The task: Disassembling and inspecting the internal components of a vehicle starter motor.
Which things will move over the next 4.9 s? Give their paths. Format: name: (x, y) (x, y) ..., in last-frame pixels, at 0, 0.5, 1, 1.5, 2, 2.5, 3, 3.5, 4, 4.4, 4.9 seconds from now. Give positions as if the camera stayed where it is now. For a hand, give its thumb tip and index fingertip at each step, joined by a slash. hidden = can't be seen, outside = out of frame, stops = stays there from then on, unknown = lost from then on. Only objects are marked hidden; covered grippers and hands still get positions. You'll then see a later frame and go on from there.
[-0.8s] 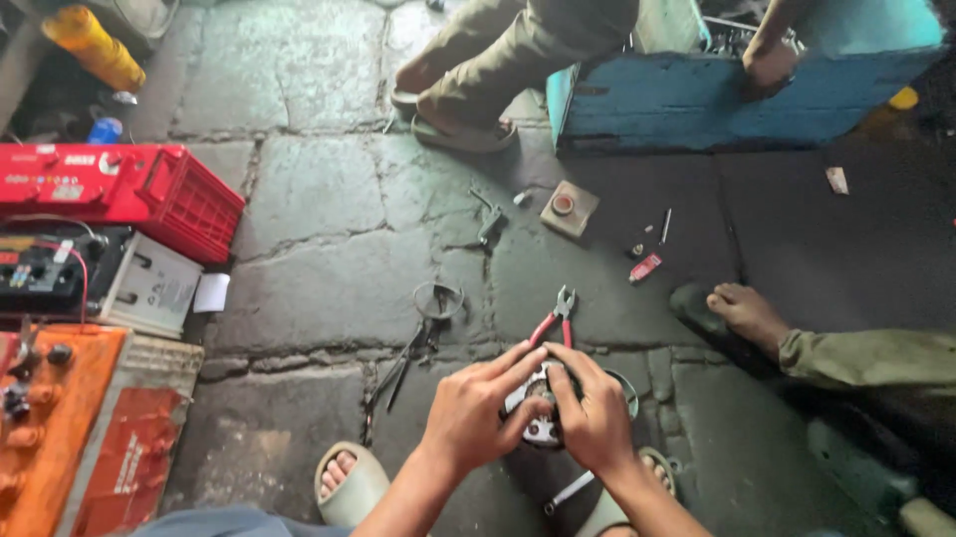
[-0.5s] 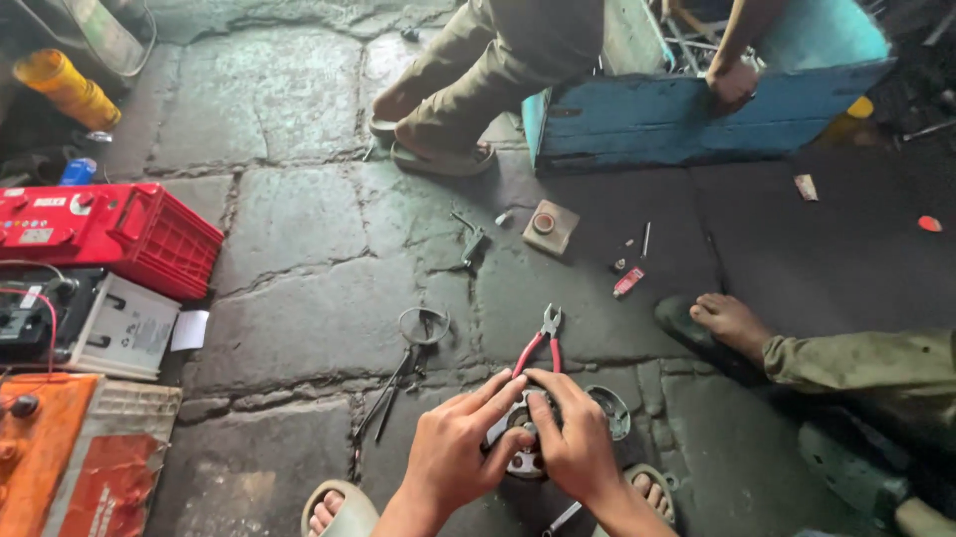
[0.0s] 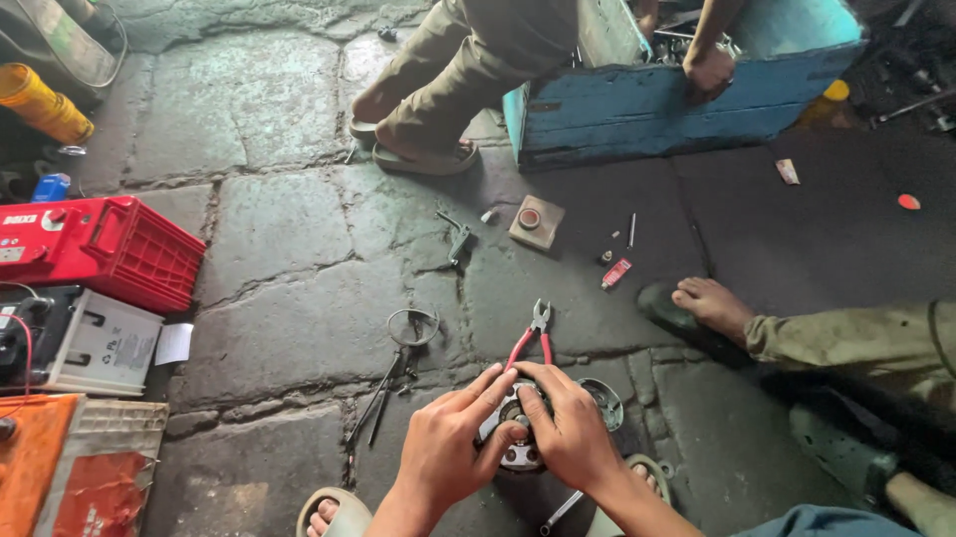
left hand: (521, 431)/(510, 373) (510, 420)/(494, 370) (385, 349)/(458, 354) (403, 346)/(458, 355) (406, 347)/(462, 358) (411, 351)/(463, 361) (434, 359)/(470, 363) (525, 466)/(516, 365) (536, 466)/(525, 380) (535, 465)/(526, 376) (523, 468)/(506, 350)
right hand: (527, 388)/(520, 366) (529, 382)/(522, 367) (575, 351)/(532, 368) (541, 400)/(529, 366) (553, 374)/(537, 372) (543, 362)/(534, 362) (565, 345)/(554, 357) (556, 363)/(555, 362) (560, 362)/(554, 365) (577, 350)/(567, 359) (593, 338)/(570, 357)

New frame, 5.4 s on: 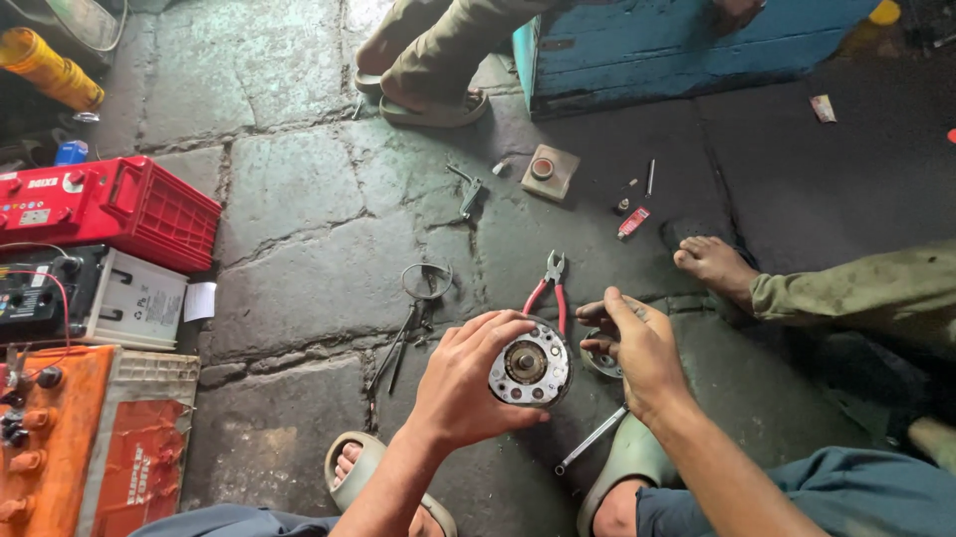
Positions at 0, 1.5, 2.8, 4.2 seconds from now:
left hand: (538, 417)/(528, 321) (542, 425)/(528, 311) (524, 417)/(519, 301) (538, 418)/(524, 297)
right hand: (612, 293)/(587, 310) (553, 359)/(545, 325) (565, 347)/(553, 322) (632, 219)/(619, 208)

